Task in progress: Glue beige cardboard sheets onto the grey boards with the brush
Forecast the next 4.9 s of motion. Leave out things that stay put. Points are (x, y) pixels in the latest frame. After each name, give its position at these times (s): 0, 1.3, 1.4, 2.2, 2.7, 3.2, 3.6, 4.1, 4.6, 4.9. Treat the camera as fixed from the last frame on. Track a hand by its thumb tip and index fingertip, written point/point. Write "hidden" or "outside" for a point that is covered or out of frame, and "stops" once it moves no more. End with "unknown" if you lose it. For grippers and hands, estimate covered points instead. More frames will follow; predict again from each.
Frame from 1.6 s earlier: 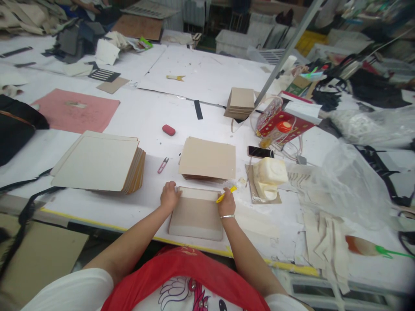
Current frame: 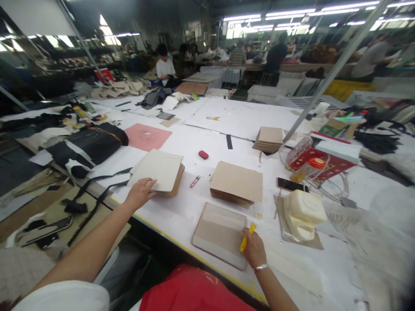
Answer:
yellow-handled glue brush: (248, 236) (286, 260) (295, 268) (214, 222) (241, 216) (245, 275) (290, 261) (277, 234) (263, 243) (253, 251)
grey board: (156, 170) (231, 237) (228, 235) (223, 234) stops
beige cardboard sheet: (237, 181) (237, 181) (237, 181) (237, 181) (237, 181) (237, 181) (236, 181) (233, 171) (229, 220) (225, 232)
left hand: (153, 192)/(155, 181) (229, 260)/(237, 257) (230, 262)/(236, 260) (221, 257)/(224, 254) (220, 256)/(224, 253) (221, 259)/(225, 255) (239, 211)/(244, 201) (227, 185)/(228, 184) (212, 219)/(211, 217) (203, 226)/(201, 231)
right hand: (246, 238)/(241, 231) (285, 266)/(278, 256) (295, 275)/(287, 264) (210, 221)/(209, 223) (238, 211)/(236, 215) (243, 273)/(238, 265) (282, 256)/(281, 244) (268, 229)/(269, 228) (255, 239)/(257, 238) (251, 247)/(250, 246)

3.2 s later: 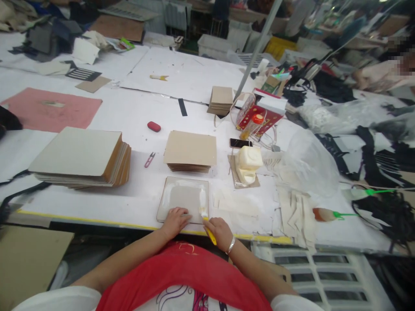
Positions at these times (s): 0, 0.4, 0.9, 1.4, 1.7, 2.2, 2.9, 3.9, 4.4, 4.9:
yellow-handled glue brush: (208, 227) (239, 206) (229, 188) (220, 198) (214, 206) (211, 199) (212, 200) (208, 200) (183, 182) (222, 189)
beige cardboard sheet: (191, 148) (192, 148) (187, 138) (191, 188) (189, 199) (186, 196) stops
left hand: (188, 223)/(192, 218) (196, 178)/(200, 166) (179, 155)/(180, 153) (169, 193)/(169, 191) (164, 202)/(164, 207) (164, 201)/(161, 207) (165, 201)/(161, 208) (163, 201)/(159, 206) (173, 208)/(180, 203) (174, 210)/(180, 204)
right hand: (206, 227)/(203, 222) (233, 204)/(232, 195) (221, 186)/(222, 185) (214, 197)/(215, 196) (212, 204)/(212, 203) (207, 200)/(208, 198) (207, 200)/(209, 199) (205, 200)/(207, 199) (183, 178)/(180, 181) (221, 187)/(219, 187)

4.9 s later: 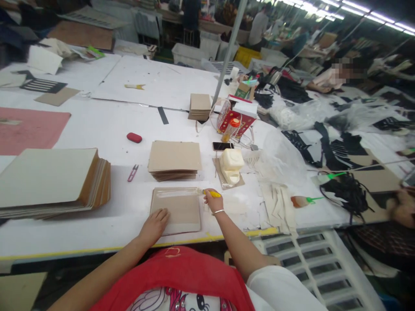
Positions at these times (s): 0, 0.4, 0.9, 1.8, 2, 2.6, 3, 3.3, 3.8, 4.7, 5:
yellow-handled glue brush: (209, 193) (227, 203) (217, 205) (194, 187) (195, 187) (194, 186) (208, 191) (201, 196) (192, 210) (167, 204) (164, 196)
translucent white strip: (228, 209) (228, 209) (202, 201) (174, 190) (175, 190) (174, 190) (176, 191) (176, 191) (176, 191) hidden hidden
grey board: (44, 175) (44, 175) (44, 175) (44, 175) (44, 175) (44, 175) (44, 175) (47, 176) (159, 213) (175, 210) (175, 210)
left hand: (164, 222)/(169, 214) (179, 227)/(188, 221) (196, 210)/(188, 197) (158, 191)/(155, 196) (159, 192)/(155, 196) (159, 192)/(155, 196) (120, 197)/(116, 191) (68, 202)/(60, 190) (173, 235)/(178, 231) (177, 230)/(182, 222) (177, 230)/(181, 222)
right hand: (208, 191)/(206, 191) (221, 205)/(225, 201) (210, 208)/(212, 201) (190, 188)/(192, 184) (190, 188)/(193, 184) (190, 187)/(192, 184) (199, 192)/(204, 186) (193, 197)/(196, 192) (186, 213)/(188, 208) (164, 204)/(162, 206) (160, 197)/(161, 200)

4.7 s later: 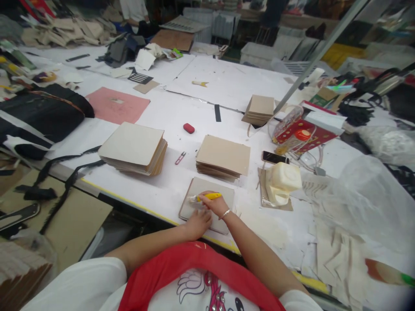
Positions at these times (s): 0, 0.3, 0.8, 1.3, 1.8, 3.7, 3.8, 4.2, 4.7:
yellow-handled glue brush: (206, 197) (204, 189) (241, 194) (245, 235) (220, 144) (288, 188) (279, 196) (254, 216) (238, 207)
beige cardboard sheet: (224, 154) (224, 154) (224, 154) (224, 154) (224, 154) (215, 152) (215, 162) (217, 204) (210, 201)
left hand: (207, 225)/(212, 220) (206, 225)/(212, 219) (204, 224)/(212, 220) (208, 223)/(213, 219) (230, 178)/(233, 164) (205, 167)/(204, 164) (204, 177)/(201, 173) (194, 197)/(194, 197) (190, 195)/(188, 199)
right hand: (204, 195)/(201, 197) (200, 188)/(200, 191) (236, 190)/(234, 193) (241, 232)/(237, 227) (218, 139)/(216, 143) (291, 177)/(286, 171) unknown

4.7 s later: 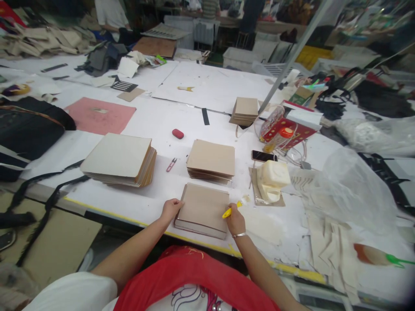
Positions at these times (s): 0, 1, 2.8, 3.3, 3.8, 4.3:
yellow-handled glue brush: (232, 209) (230, 205) (200, 188) (235, 199) (211, 196) (281, 221)
left hand: (183, 203)/(181, 207) (185, 201)/(182, 206) (197, 217)/(200, 208) stops
right hand: (231, 213)/(229, 208) (229, 210)/(227, 206) (196, 187)/(198, 183) (232, 196)/(232, 198) (251, 202)/(246, 198) (278, 217)/(279, 213)

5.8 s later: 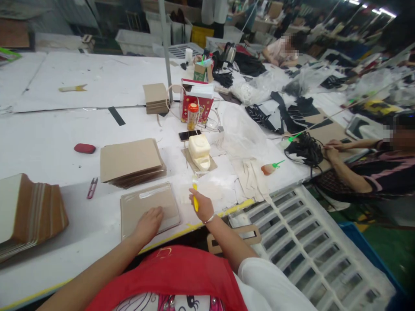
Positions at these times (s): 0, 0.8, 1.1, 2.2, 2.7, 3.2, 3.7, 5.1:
yellow-handled glue brush: (195, 197) (217, 204) (192, 206) (164, 182) (167, 179) (179, 183) (158, 204) (207, 169)
translucent white strip: (207, 190) (200, 196) (183, 207) (143, 192) (144, 191) (143, 191) (143, 191) hidden
grey board: (6, 207) (6, 207) (6, 207) (6, 207) (6, 207) (6, 207) (106, 225) (146, 214)
left hand: (160, 219)/(164, 215) (197, 210)/(197, 210) (175, 215)/(175, 218) (126, 197)/(122, 204) (126, 197)/(121, 204) (10, 234)/outside (122, 246)/(131, 235) (129, 242)/(143, 222)
right hand: (193, 199)/(190, 192) (212, 211)/(211, 203) (188, 214)/(188, 209) (160, 186)/(161, 182) (162, 184)/(164, 178) (170, 189)/(173, 183) (151, 211)/(154, 206) (204, 168)/(203, 168)

